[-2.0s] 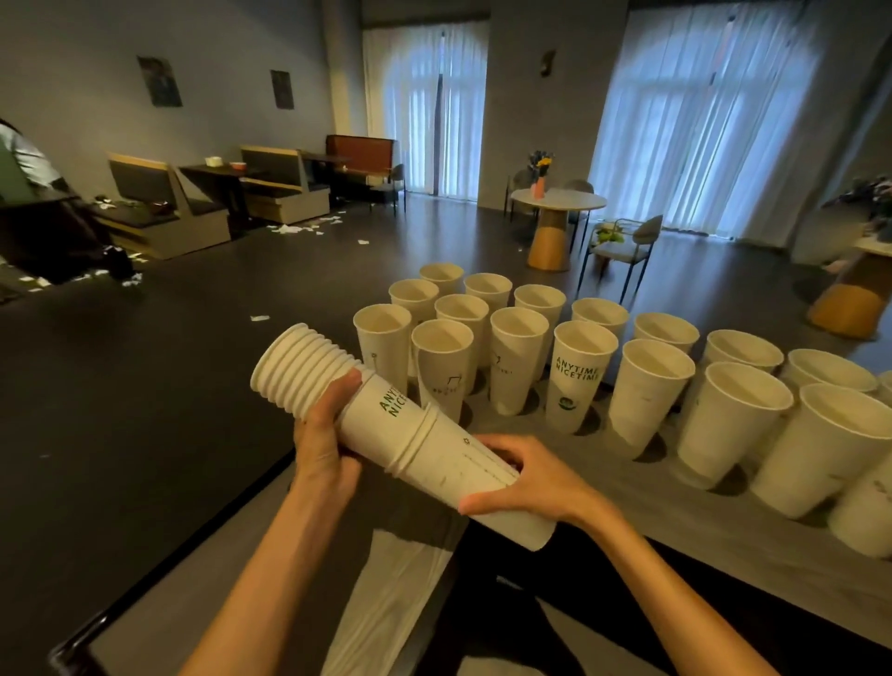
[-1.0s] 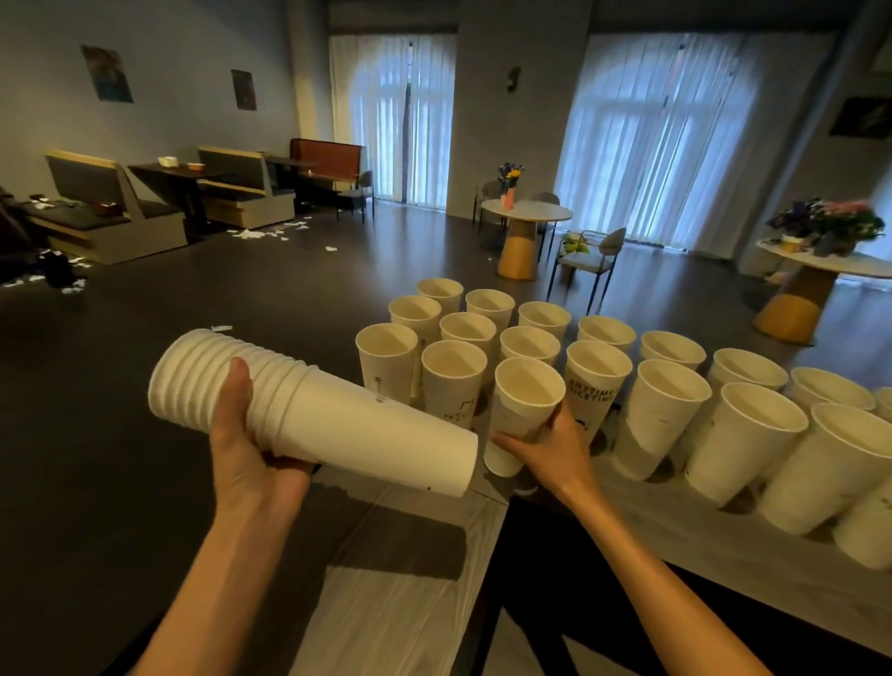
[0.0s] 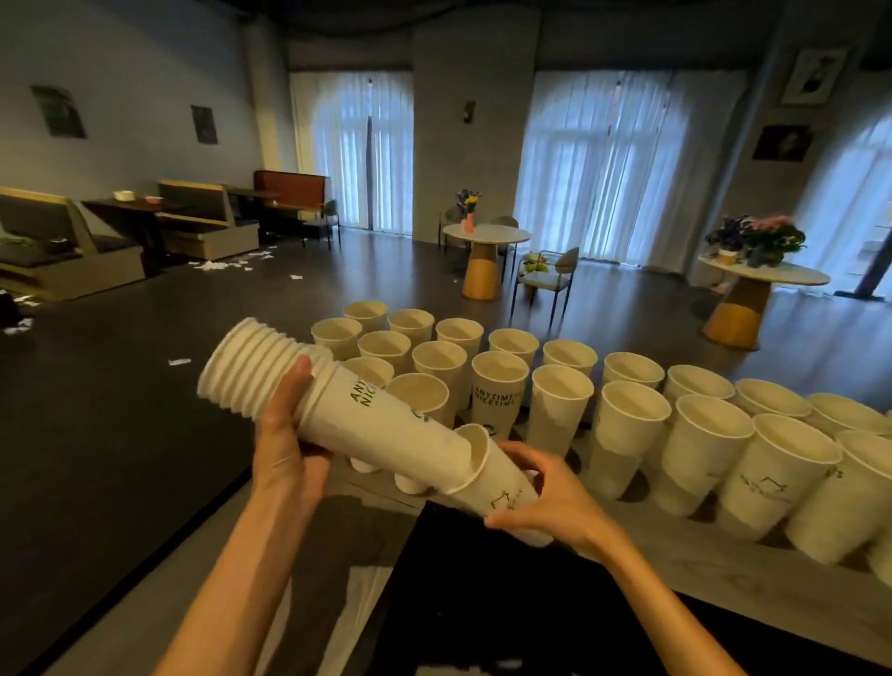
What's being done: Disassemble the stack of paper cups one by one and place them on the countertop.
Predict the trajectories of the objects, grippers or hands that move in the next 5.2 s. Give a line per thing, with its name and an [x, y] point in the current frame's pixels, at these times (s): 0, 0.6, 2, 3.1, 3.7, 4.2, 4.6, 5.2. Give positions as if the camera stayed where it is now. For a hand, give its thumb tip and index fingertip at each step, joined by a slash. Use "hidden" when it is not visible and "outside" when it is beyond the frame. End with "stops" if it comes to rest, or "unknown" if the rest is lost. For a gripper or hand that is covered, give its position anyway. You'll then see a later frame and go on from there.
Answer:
stack of white paper cups: [334, 404] [377, 437] [426, 422] [548, 439] [758, 557] [686, 452] [658, 450] [868, 555]
white paper cup with cat logo: [498, 484] [484, 432] [476, 449] stops
white paper cup with green lettering: hidden hidden [556, 442] [574, 475] stops
white paper cup with cat logo: hidden hidden hidden [656, 494] [686, 505] [716, 517] stops
white paper cup with cat logo: hidden hidden hidden hidden hidden [772, 592] [727, 509] [743, 549]
left hand: [314, 366]/[306, 362] [357, 396]/[343, 382] [379, 383]/[398, 355] [528, 400]/[532, 378] [751, 502]/[742, 491] [760, 478]/[676, 425] [666, 426]/[615, 381] outside/[783, 457]
right hand: [488, 519]/[491, 451] [461, 473]/[495, 426] [528, 480]/[562, 435] [636, 521]/[652, 461] [772, 532]/[682, 549] [779, 628]/[749, 561] [712, 539]/[731, 475] [783, 546]/[767, 533]

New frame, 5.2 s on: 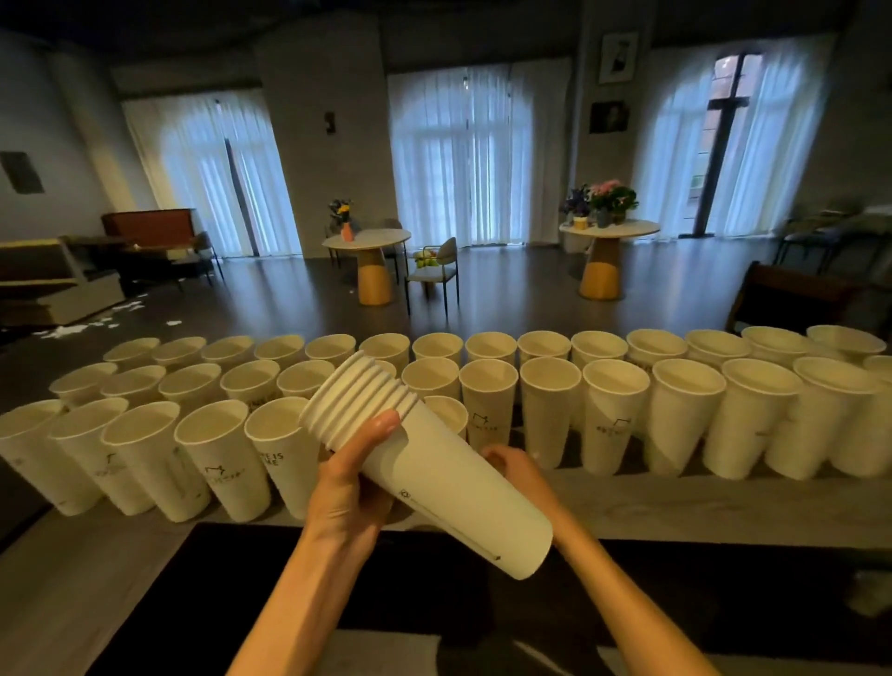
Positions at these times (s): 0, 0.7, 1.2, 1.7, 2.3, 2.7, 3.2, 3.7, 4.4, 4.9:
stack of white paper cups: [425, 463] [398, 416] [438, 463] [536, 504] [425, 411] [539, 453] [710, 484] [617, 442] [819, 514] [708, 425]
white paper cup with cat logo: hidden [542, 461] [516, 474] stops
white paper cup with cat logo: hidden hidden hidden [580, 549] [607, 464] [574, 428] [576, 438] [578, 449] stops
white paper cup with small print: hidden hidden hidden hidden hidden hidden [763, 531] [687, 469] [667, 462] [654, 458]
left hand: [398, 427]/[398, 400] [388, 387]/[381, 365] [406, 431]/[391, 400] [528, 475]/[495, 421] [409, 396]/[384, 356] [535, 424]/[475, 382] [725, 446]/[642, 401] [632, 407]/[532, 383] [816, 452]/[734, 417] [737, 395]/[633, 348]
right hand: [470, 469]/[468, 462] [546, 512]/[550, 436] [512, 506]/[535, 445] [572, 532]/[544, 521] [586, 502]/[612, 439] [574, 490]/[587, 434] [755, 511]/[673, 496] [679, 512]/[675, 433] [834, 481]/[736, 501] [797, 560]/[799, 474]

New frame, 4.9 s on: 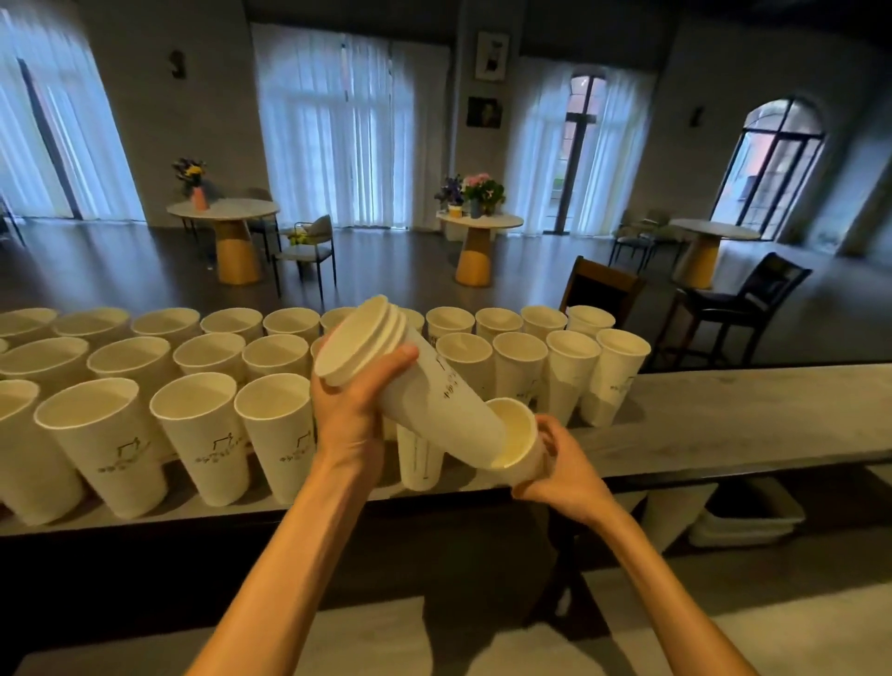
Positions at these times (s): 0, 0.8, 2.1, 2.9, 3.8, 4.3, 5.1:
stack of white paper cups: [407, 383] [545, 438] [635, 422] hidden hidden hidden hidden
white paper cup with cat logo: [514, 442] [496, 419] stops
white paper cup with green lettering: hidden hidden hidden [662, 302] [612, 418] [614, 417] [622, 414]
white paper cup with green lettering: hidden hidden hidden [663, 408] [628, 413] stops
left hand: [409, 354]/[363, 317] [543, 373]/[494, 357] [644, 373]/[570, 340] [704, 283]/[638, 252] [662, 401]/[619, 352] [664, 398]/[619, 353] [667, 396]/[621, 361]
right hand: [509, 493]/[520, 424] [547, 422]/[522, 443] [584, 445]/[583, 421] [690, 431]/[694, 401] [648, 438]/[654, 399] [651, 437]/[659, 401] [656, 452]/[658, 421]

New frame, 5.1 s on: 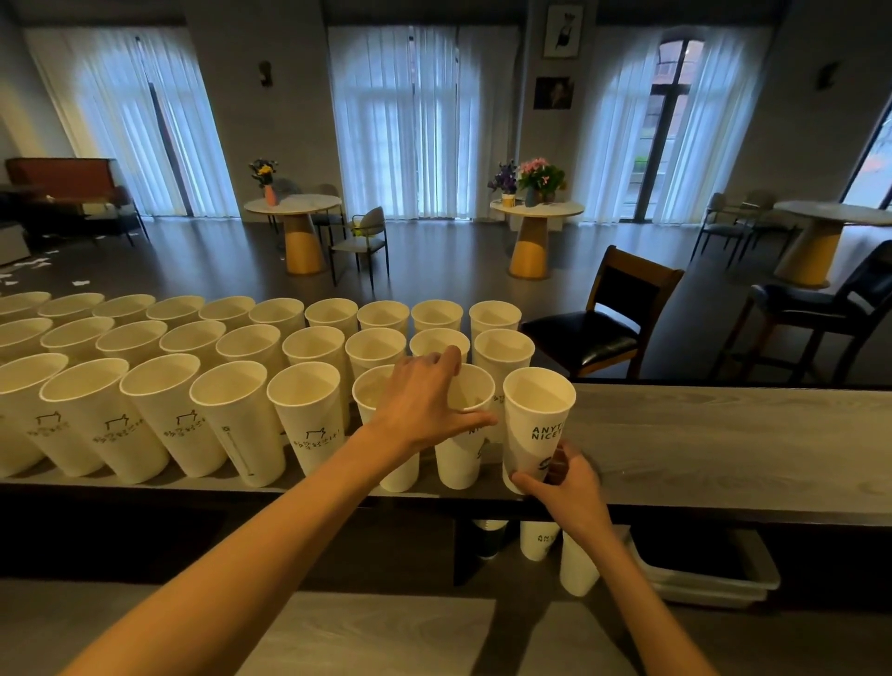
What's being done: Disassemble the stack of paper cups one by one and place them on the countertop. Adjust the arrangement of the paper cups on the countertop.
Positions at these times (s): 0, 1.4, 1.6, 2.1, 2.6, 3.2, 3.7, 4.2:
white paper cup with cat logo: [390, 443] [388, 399] [411, 421] [411, 421] hidden hidden hidden hidden
left hand: [499, 413]/[461, 367] [434, 436]/[419, 402] [402, 440]/[390, 405] outside outside outside outside outside
right hand: [512, 478]/[537, 441] [495, 490]/[564, 443] [502, 472]/[578, 447] outside outside outside outside outside

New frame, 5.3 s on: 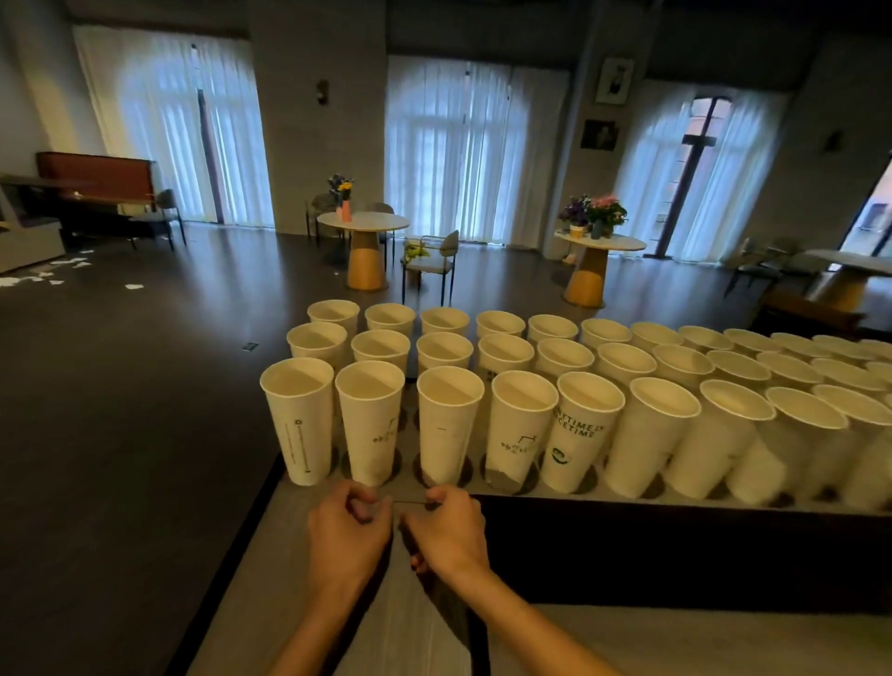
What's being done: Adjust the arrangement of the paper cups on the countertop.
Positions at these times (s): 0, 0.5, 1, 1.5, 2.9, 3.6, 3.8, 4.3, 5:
white paper cup with small print: [447, 424] [448, 426] [444, 423] [434, 424] [433, 437] stops
left hand: [390, 512]/[377, 505] [475, 487]/[433, 461] [471, 478]/[433, 448] [465, 483]/[423, 465] [607, 478]/[551, 452] [586, 505]/[557, 493] [594, 501]/[580, 498] [531, 342]/[525, 343] [527, 362]/[517, 360]
right hand: [408, 512]/[419, 502] [491, 496]/[526, 490] [479, 479]/[512, 470] [473, 483]/[504, 467] [614, 474]/[640, 465] [617, 492]/[646, 469] [644, 496]/[672, 504] [674, 357]/[667, 361] [655, 356]/[654, 355]

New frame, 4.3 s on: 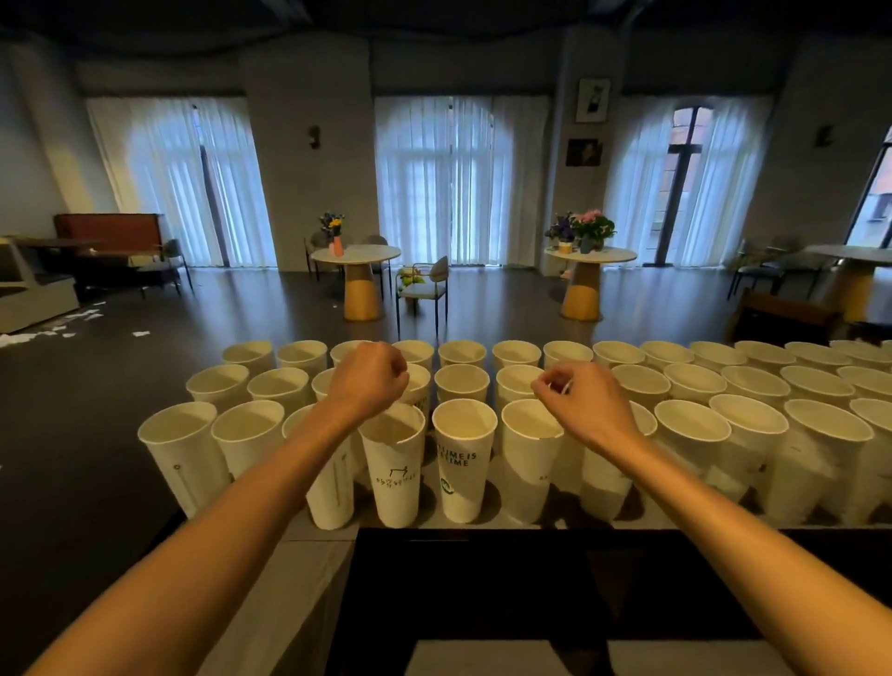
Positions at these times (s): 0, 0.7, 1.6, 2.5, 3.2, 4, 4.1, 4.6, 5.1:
white paper cup with cat logo: [610, 474] [610, 474] [610, 474] [600, 457] stops
white paper cup with cat logo: [687, 439] [687, 439] [687, 439] [666, 457] stops
white paper cup with cat logo: [740, 443] [740, 443] [740, 443] [740, 443] [740, 443] [740, 452] [738, 451] [725, 454] [720, 456]
white paper cup with small print: [813, 460] [813, 460] [813, 460] [813, 460] [813, 460] [803, 457] [801, 456] [788, 458] [787, 460]
left hand: [408, 373]/[405, 374] [416, 392]/[409, 390] [647, 529]/[605, 497] [627, 517]/[575, 477] [688, 555]/[674, 538] [763, 504]/[700, 473] [758, 504]/[701, 472] [743, 513]/[693, 487] [737, 520]/[693, 497]
right hand: [534, 379]/[531, 384] [533, 378]/[535, 377] [675, 524]/[705, 503] [645, 513]/[666, 494] [745, 531]/[763, 522] [778, 509]/[802, 497] [778, 509]/[798, 495] [770, 513]/[785, 496] [772, 519]/[782, 497]

